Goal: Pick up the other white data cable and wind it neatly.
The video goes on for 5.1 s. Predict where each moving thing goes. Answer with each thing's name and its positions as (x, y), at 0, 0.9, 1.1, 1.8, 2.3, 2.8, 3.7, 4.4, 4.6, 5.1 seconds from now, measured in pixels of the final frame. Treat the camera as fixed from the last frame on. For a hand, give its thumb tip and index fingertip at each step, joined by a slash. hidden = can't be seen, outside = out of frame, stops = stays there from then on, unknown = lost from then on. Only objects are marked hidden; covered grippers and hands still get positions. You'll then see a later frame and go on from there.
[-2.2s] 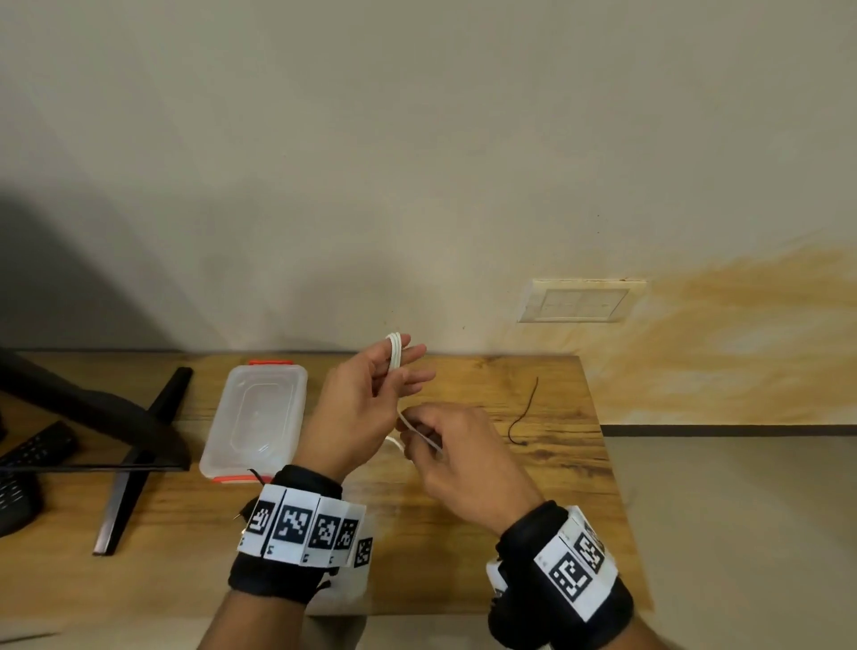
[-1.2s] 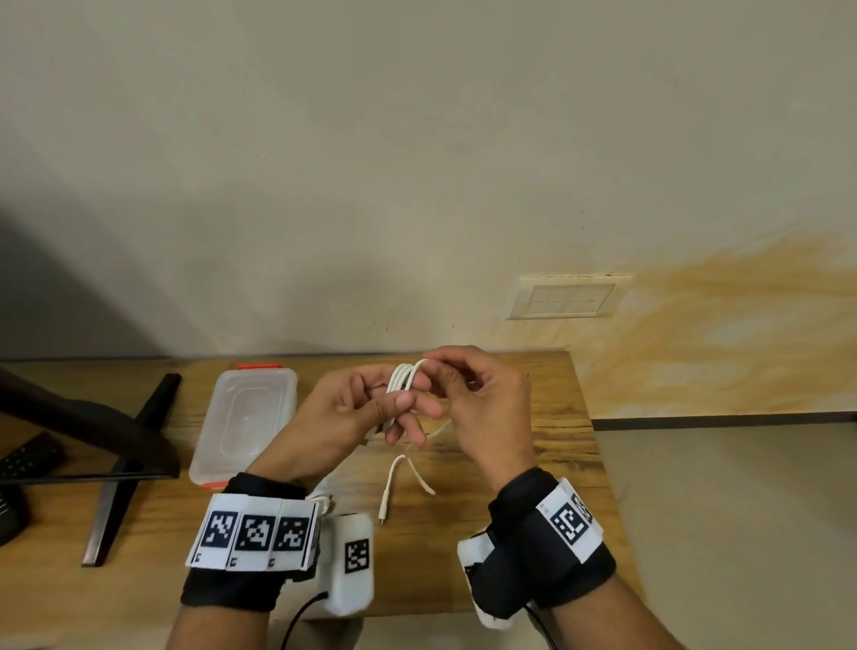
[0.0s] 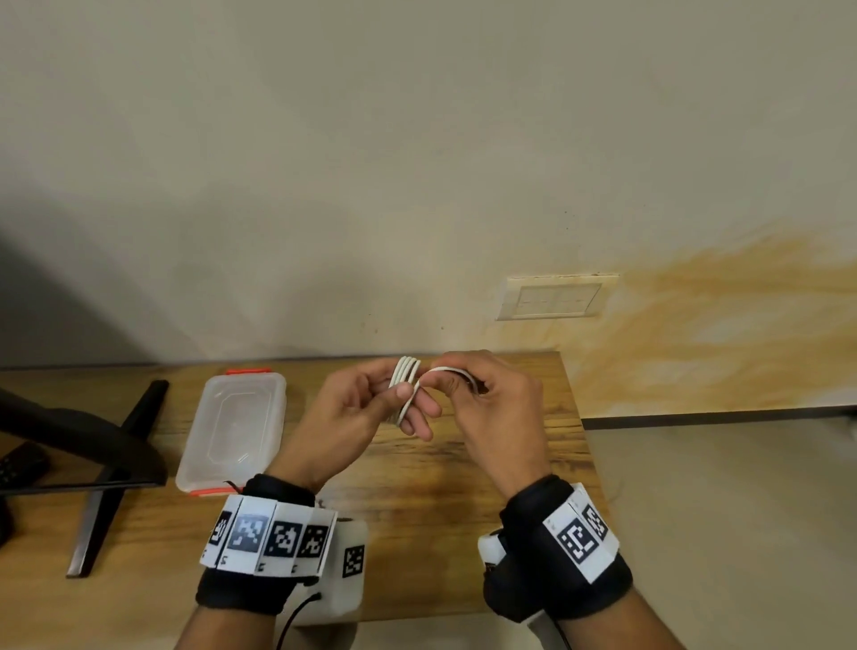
white data cable: (406, 378) (388, 360) (369, 351) (400, 387) (396, 375) (400, 376) (427, 381) (401, 397) (409, 402) (386, 374)
left hand: (408, 385)/(430, 379) (400, 366)/(420, 341) (388, 358)/(391, 329) (412, 391)/(428, 392) (410, 382)/(428, 374) (412, 379)/(431, 371) (413, 361)/(440, 376) (370, 332)/(442, 371) (415, 344)/(445, 367) (412, 341)/(437, 386)
right hand: (436, 372)/(428, 372) (411, 372)/(389, 369) (392, 400)/(376, 416) (439, 367)/(429, 376) (421, 349)/(395, 336) (410, 379)/(397, 361) (433, 375)/(417, 357) (409, 385)/(398, 362) (413, 386)/(397, 381) (405, 377)/(409, 374)

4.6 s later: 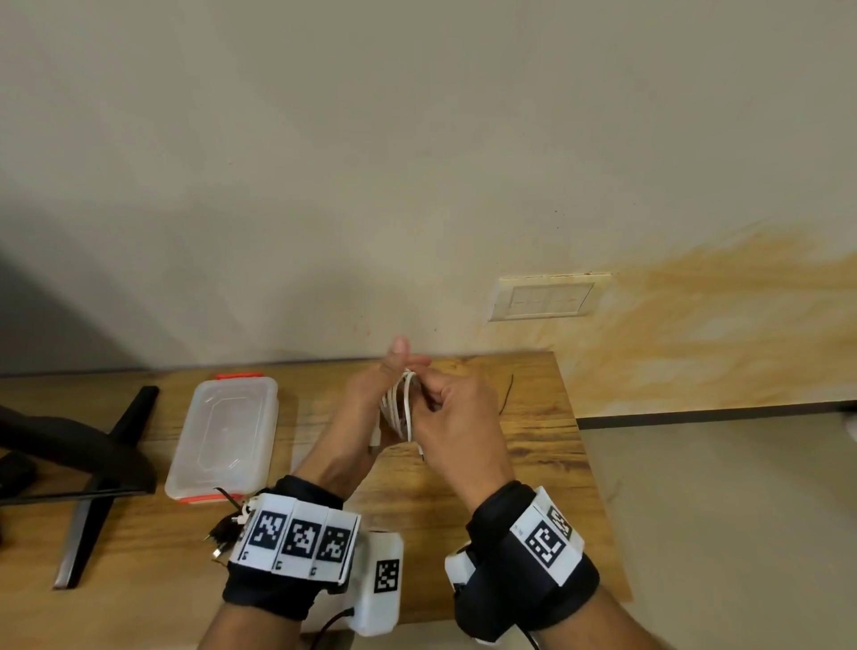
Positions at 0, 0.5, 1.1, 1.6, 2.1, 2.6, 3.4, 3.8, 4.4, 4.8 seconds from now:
white data cable: (400, 405) (376, 377) (395, 403) (391, 408) (407, 391) (412, 410) (443, 396) (428, 405) (413, 391) (419, 388)
black twist tie: (508, 395) (508, 395) (508, 395) (508, 395) hidden hidden hidden hidden (489, 426) (457, 364)
left hand: (405, 346)/(437, 368) (403, 343)/(429, 388) (383, 328)/(417, 405) (387, 329)/(410, 411) (402, 333)/(433, 423) (404, 349)/(462, 406) (453, 444)/(443, 386) (414, 417)/(415, 408) (433, 384)/(410, 417) (455, 386)/(413, 374)
right hand: (404, 388)/(389, 383) (396, 379)/(400, 376) (384, 415)/(379, 395) (382, 426)/(370, 392) (418, 385)/(406, 359) (404, 415)/(399, 390) (438, 393)/(437, 375) (421, 396)/(421, 389) (509, 411)/(494, 399) (473, 373)/(471, 373)

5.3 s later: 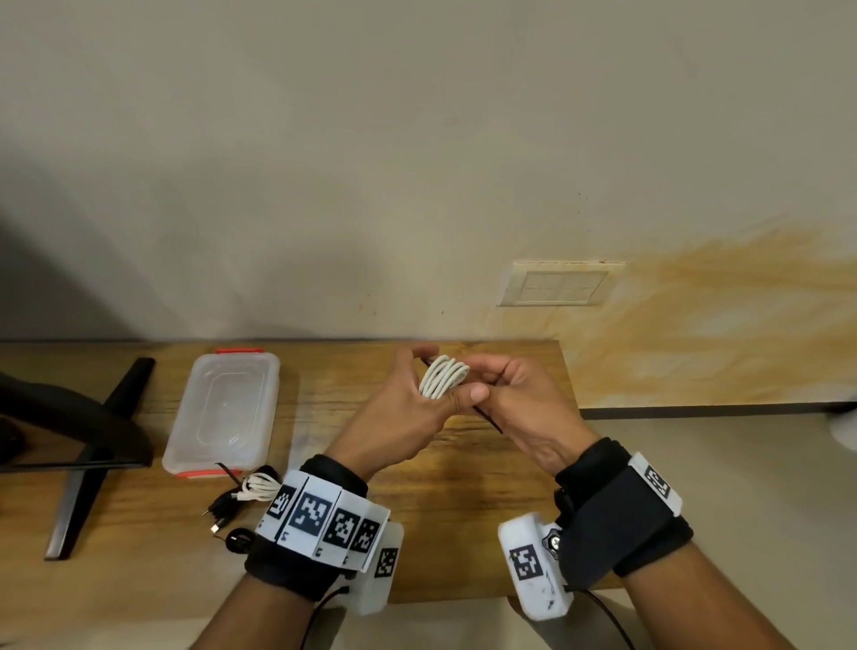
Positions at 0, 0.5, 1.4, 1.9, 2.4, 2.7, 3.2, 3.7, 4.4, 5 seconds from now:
white data cable: (442, 377) (442, 379) (401, 358) (396, 358) (400, 361) (401, 362) (395, 366) (397, 365) (401, 360) (406, 352)
black twist tie: (486, 417) (425, 394) (396, 371) (395, 370) (395, 373) (395, 373) (394, 376) (391, 376) (398, 370) (404, 362)
left hand: (483, 386)/(441, 348) (476, 384)/(442, 337) (419, 353)/(422, 393) (418, 352)/(418, 394) (405, 386)/(408, 401) (406, 385)/(409, 404) (400, 391)/(403, 411) (400, 389)/(406, 406) (413, 374)/(414, 375) (420, 361)/(421, 354)
right hand: (451, 389)/(439, 364) (446, 389)/(444, 356) (427, 380)/(417, 354) (423, 380)/(414, 365) (420, 385)/(412, 371) (419, 382)/(411, 367) (411, 383)/(398, 365) (409, 388)/(400, 371) (414, 380)/(405, 361) (425, 370)/(418, 351)

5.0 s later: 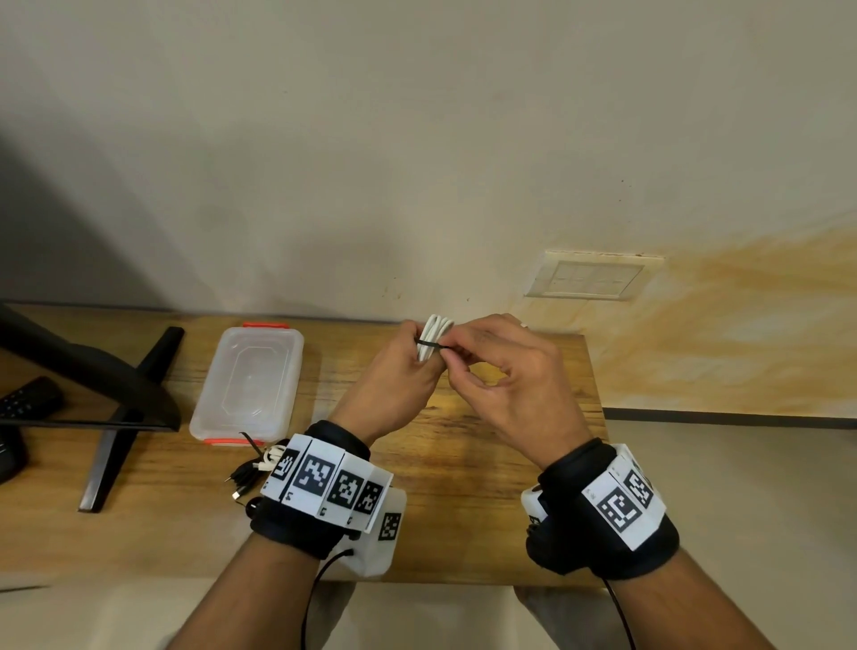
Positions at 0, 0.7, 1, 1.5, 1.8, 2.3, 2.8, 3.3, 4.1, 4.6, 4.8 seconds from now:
white data cable: (433, 335) (436, 331) (432, 328) (424, 319) (434, 323) (421, 316) (428, 321) (414, 318) (424, 317) (440, 338) (440, 334)
black twist tie: (431, 344) (436, 340) (430, 336) (414, 331) (426, 339) (437, 345) (421, 336) (435, 349) (415, 332) (425, 353) (426, 348)
left hand: (445, 345)/(446, 339) (449, 348)/(455, 333) (456, 353)/(458, 345) (459, 309)/(447, 352) (467, 323)/(439, 335) (453, 306)/(432, 335) (466, 328)/(454, 344) (444, 312)/(434, 341) (453, 312)/(439, 336) (457, 345)/(463, 346) (457, 342)/(465, 348)
right hand: (451, 354)/(445, 335) (460, 347)/(452, 326) (457, 347)/(449, 331) (448, 349)/(442, 342) (453, 351)/(447, 355) (450, 357)/(445, 357) (463, 348)/(461, 351) (445, 361)/(444, 361) (450, 343)/(450, 354) (457, 350)/(463, 384) (453, 345)/(454, 383)

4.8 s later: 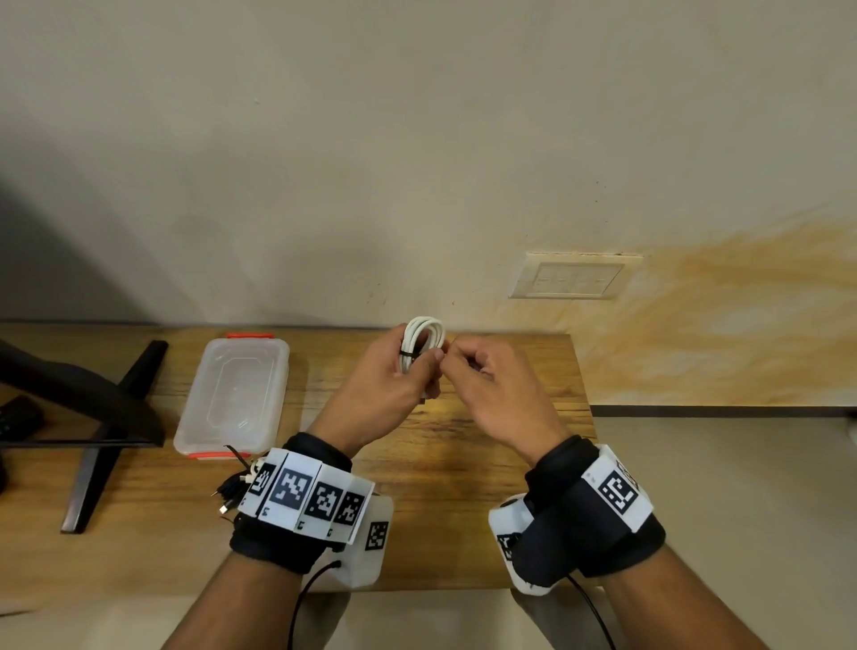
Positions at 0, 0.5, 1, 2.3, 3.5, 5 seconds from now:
white data cable: (422, 339) (414, 325) (420, 326) (438, 338) (398, 330) (384, 471)
black twist tie: (408, 354) (405, 336) (428, 346) (445, 363) (435, 362) hidden
tied white cable bundle: (254, 470) (254, 470) (254, 470) (254, 470) (254, 470) (351, 466)
coiled black cable: (232, 488) (232, 488) (232, 488) (232, 488) (232, 488) (337, 443)
coiled black cable: (242, 522) (242, 522) (242, 522) (242, 522) (242, 522) (349, 519)
left hand: (439, 347)/(448, 353) (429, 331)/(429, 322) (420, 334)/(426, 318) (424, 336)/(443, 336) (397, 327)/(396, 318) (361, 501)/(331, 437)
right hand: (435, 349)/(437, 388) (435, 348)/(441, 388) (431, 350)/(434, 387) (443, 376)/(451, 395) (506, 337)/(481, 347) (381, 447)/(388, 455)

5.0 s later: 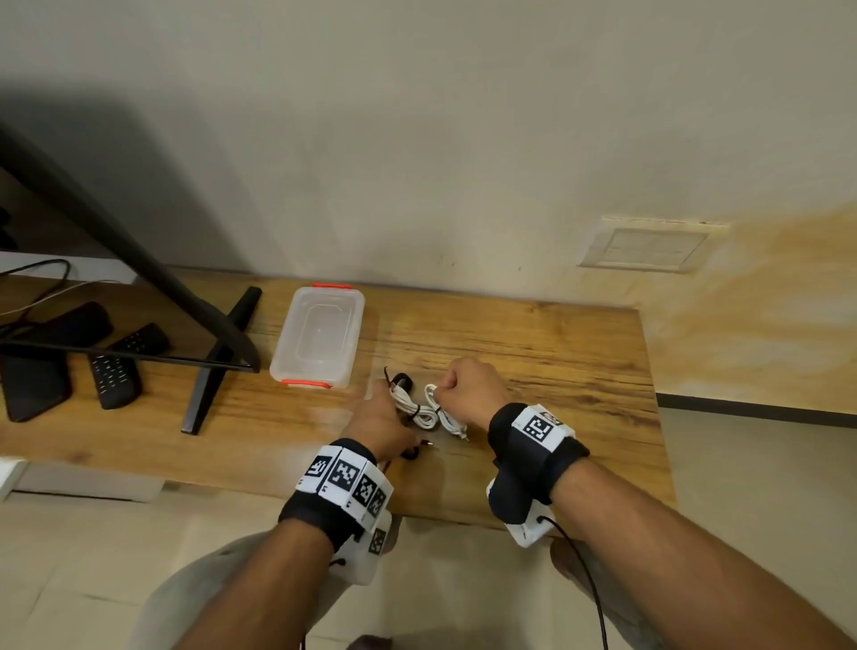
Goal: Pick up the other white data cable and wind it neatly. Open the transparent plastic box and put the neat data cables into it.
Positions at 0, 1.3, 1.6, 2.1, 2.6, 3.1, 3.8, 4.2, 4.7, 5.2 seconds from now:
white data cable: (443, 413) (532, 401) (533, 395) (535, 385) (535, 385) (535, 385) (535, 385) (523, 386) (562, 372) (469, 356)
black twist tie: hidden hidden (558, 370) (558, 370) (558, 370) (558, 370) (558, 370) (536, 388) (591, 350) (519, 331)
tied white cable bundle: (412, 407) (526, 394) hidden hidden hidden hidden (527, 404) (523, 404) (564, 380) (479, 375)
coiled black cable: (402, 386) (517, 408) (500, 410) stops
coiled black cable: (410, 452) hidden (526, 352) stops
transparent plastic box with red latches: (319, 336) (364, 347) (392, 368) (404, 378) (406, 377) (401, 382) (401, 382) (401, 382) (403, 379) (410, 389)
transparent plastic lid: (319, 334) (364, 344) (392, 364) (404, 376) (407, 375) (399, 348) (332, 328) (316, 337) stops
left hand: (419, 441)/(395, 384) (394, 373)/(401, 352) (413, 394)/(427, 388) (347, 374)/(349, 369) (339, 363)/(332, 355) (341, 327)/(341, 327) (318, 353)/(325, 352) (315, 374)/(316, 370) (364, 359)/(351, 351) (368, 385)/(362, 371)
right hand: (441, 395)/(448, 401) (499, 315)/(498, 334) (463, 368)/(475, 370) (463, 385)/(466, 391) (480, 376)/(482, 372) (469, 333)/(465, 332) (564, 407)/(573, 376) (516, 419)/(534, 396) (549, 385)/(568, 380) (467, 364)/(474, 368)

